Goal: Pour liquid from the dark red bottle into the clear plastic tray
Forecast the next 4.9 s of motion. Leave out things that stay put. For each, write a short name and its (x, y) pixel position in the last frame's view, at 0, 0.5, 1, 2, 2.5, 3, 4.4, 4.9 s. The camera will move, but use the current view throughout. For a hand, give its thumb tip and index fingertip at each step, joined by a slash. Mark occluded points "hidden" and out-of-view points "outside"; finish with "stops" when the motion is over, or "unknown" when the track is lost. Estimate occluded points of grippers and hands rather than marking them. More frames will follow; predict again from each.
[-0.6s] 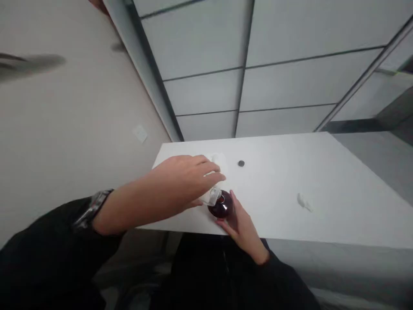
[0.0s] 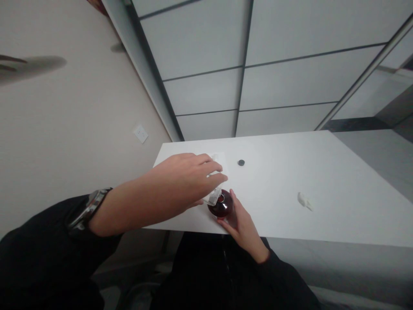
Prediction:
dark red bottle: (221, 205) (220, 205) (218, 205) (218, 207) (218, 210) (220, 211) (224, 213) hidden
clear square plastic container: (210, 195) (212, 196) (213, 197) (214, 198) (218, 197) (220, 196) (228, 198) (227, 199)
left hand: (202, 187)/(218, 184) (200, 186)/(217, 186) (204, 188)/(216, 189) (207, 197)/(219, 195) (209, 206)/(222, 198) (212, 208)/(230, 192) (219, 205)/(260, 191) (227, 204)/(266, 194)
right hand: (218, 219)/(229, 189) (216, 219)/(228, 189) (214, 218)/(227, 189) (214, 217)/(226, 188) (213, 217)/(226, 188) (214, 216)/(223, 189) (215, 215)/(219, 195) (215, 215)/(219, 199)

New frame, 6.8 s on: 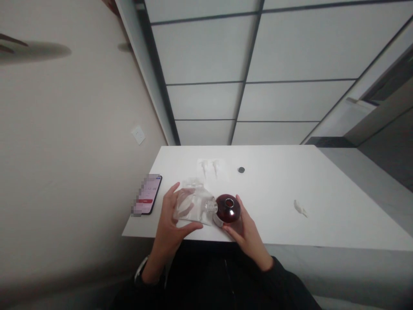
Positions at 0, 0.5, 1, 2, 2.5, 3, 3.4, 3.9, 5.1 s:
dark red bottle: (226, 209) (226, 210) (226, 211) (225, 217) (224, 219) (224, 217) (225, 210) stops
clear square plastic container: (194, 207) (209, 193) (217, 191) (233, 198) (238, 201) (238, 199) (223, 190) (214, 171) (212, 180)
left hand: (204, 222)/(182, 185) (215, 211)/(208, 171) (216, 209)/(224, 168) (219, 205)/(247, 178) (228, 200)/(258, 182) (228, 203)/(255, 179) (219, 205)/(237, 167) (219, 183)/(214, 153) (212, 199)/(212, 168)

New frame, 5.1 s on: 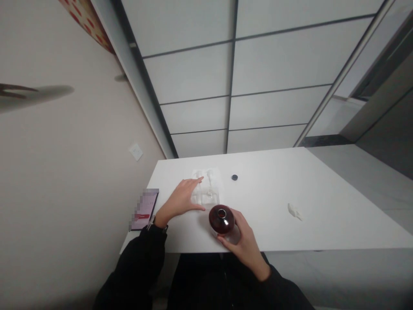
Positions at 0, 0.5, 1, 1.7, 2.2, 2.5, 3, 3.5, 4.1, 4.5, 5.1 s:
dark red bottle: (221, 220) (235, 212) (239, 189) stops
left hand: (207, 210)/(205, 179) (209, 204)/(208, 179) (208, 205)/(207, 180) (207, 203)/(208, 183) (208, 203)/(209, 183) (210, 206)/(209, 183) (211, 208)/(209, 183) (212, 207)/(210, 188) (211, 200)/(211, 189) stops
right hand: (218, 235)/(225, 210) (230, 222)/(238, 203) (234, 196)/(241, 181) (249, 187)/(262, 203) (245, 190)/(254, 203) (245, 190)/(251, 203) (245, 191)/(250, 204) (245, 191)/(250, 203) (246, 190)/(252, 203) (246, 194)/(249, 207) (213, 206)/(218, 190)

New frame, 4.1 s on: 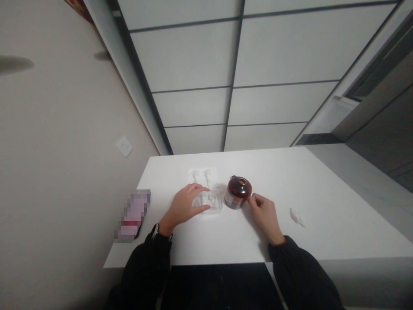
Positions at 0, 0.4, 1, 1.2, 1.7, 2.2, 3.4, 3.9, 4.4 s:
dark red bottle: (237, 192) (237, 192) (237, 192) (237, 192) (237, 192) (237, 192) (242, 229) stops
clear square plastic container: hidden hidden hidden hidden (187, 222) (200, 238) (216, 235) stops
left hand: (210, 205)/(209, 192) (209, 207)/(209, 192) (213, 208)/(207, 193) (212, 208)/(208, 193) (198, 222)/(193, 199) (200, 252)/(189, 214) (216, 253)/(208, 222) stops
right hand: (247, 194)/(253, 208) (249, 200)/(252, 214) (211, 212)/(217, 193) (211, 212)/(216, 193) (231, 222)/(229, 211) (253, 203)/(258, 190) (245, 236)/(243, 212) (247, 231)/(240, 212) (248, 229)/(237, 213)

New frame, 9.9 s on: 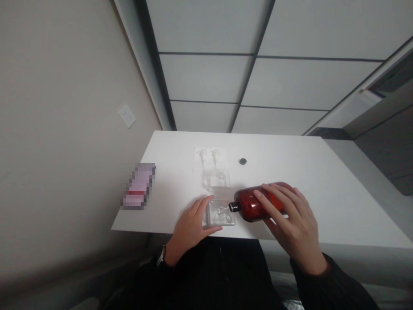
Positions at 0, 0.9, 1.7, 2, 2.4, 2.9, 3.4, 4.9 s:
dark red bottle: (263, 202) (264, 202) (264, 201) (265, 201) (264, 201) (263, 200) (262, 201) (269, 187)
clear square plastic container: (220, 211) (220, 211) (220, 211) (220, 210) (220, 211) (220, 210) (220, 212) (195, 203)
left hand: (219, 227)/(214, 197) (220, 226)/(214, 197) (220, 227)/(214, 197) (219, 228)/(213, 197) (219, 227)/(213, 197) (219, 227)/(213, 197) (221, 227)/(214, 197) (193, 214)/(192, 191)
right hand: (266, 204)/(255, 190) (267, 204)/(255, 190) (269, 203)/(257, 191) (269, 203)/(257, 192) (270, 203)/(255, 192) (269, 203)/(253, 193) (265, 203)/(254, 192) (256, 194)/(274, 178)

